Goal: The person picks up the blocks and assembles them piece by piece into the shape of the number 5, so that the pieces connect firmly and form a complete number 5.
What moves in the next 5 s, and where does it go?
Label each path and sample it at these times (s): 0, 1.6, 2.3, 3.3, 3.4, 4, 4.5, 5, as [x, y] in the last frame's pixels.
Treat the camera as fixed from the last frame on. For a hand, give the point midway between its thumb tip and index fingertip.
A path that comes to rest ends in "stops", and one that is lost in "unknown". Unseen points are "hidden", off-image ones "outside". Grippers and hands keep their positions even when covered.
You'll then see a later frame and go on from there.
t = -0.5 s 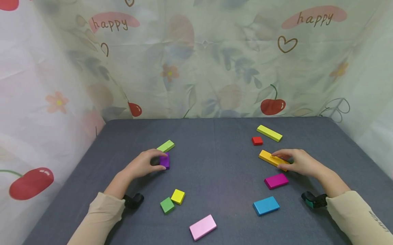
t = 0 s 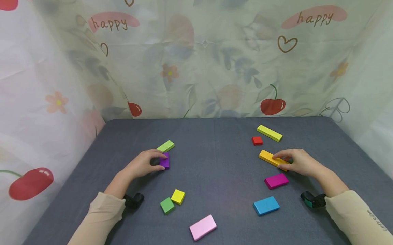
long orange block: [274, 161] [258, 153] [241, 149] [230, 147] [228, 147] [223, 147] [220, 148] [219, 148]
right hand: [273, 162] [259, 154] [242, 149] [231, 148] [230, 148] [224, 147] stops

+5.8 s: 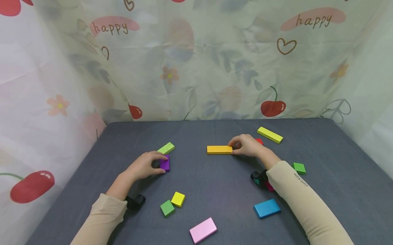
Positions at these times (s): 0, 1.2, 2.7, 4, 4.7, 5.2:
purple block: [165, 163] [167, 164] [191, 155] [202, 154] stops
left hand: [168, 164] [171, 165] [194, 157] [204, 155] [200, 153] [201, 152]

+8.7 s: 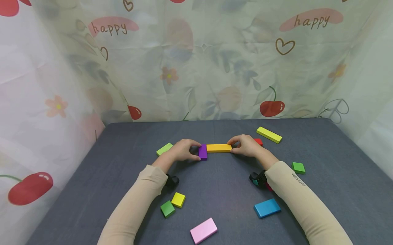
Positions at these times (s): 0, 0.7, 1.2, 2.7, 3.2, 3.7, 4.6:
light green rectangular block: [165, 149] [165, 149] [165, 149] [166, 150] [167, 149] [175, 151] [187, 157]

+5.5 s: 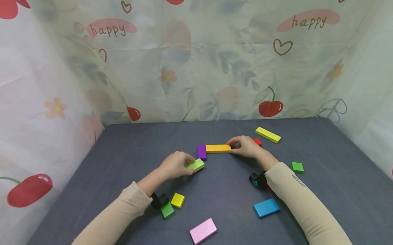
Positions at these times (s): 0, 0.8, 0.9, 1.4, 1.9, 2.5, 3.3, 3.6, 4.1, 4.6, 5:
light green rectangular block: [195, 167] [197, 168] [197, 168] [196, 170] [197, 170] [200, 169] [201, 168] stops
left hand: [195, 165] [197, 168] [196, 170] [198, 172] [197, 172] [201, 172] stops

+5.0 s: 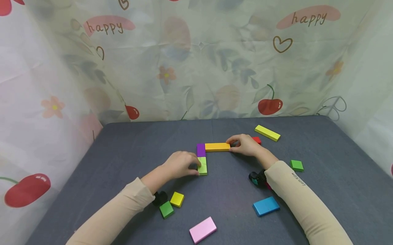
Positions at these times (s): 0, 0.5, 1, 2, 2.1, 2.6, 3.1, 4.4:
right hand: [227, 146] [227, 146] [229, 145] [254, 138] [254, 138] [253, 139] [254, 140] [250, 140]

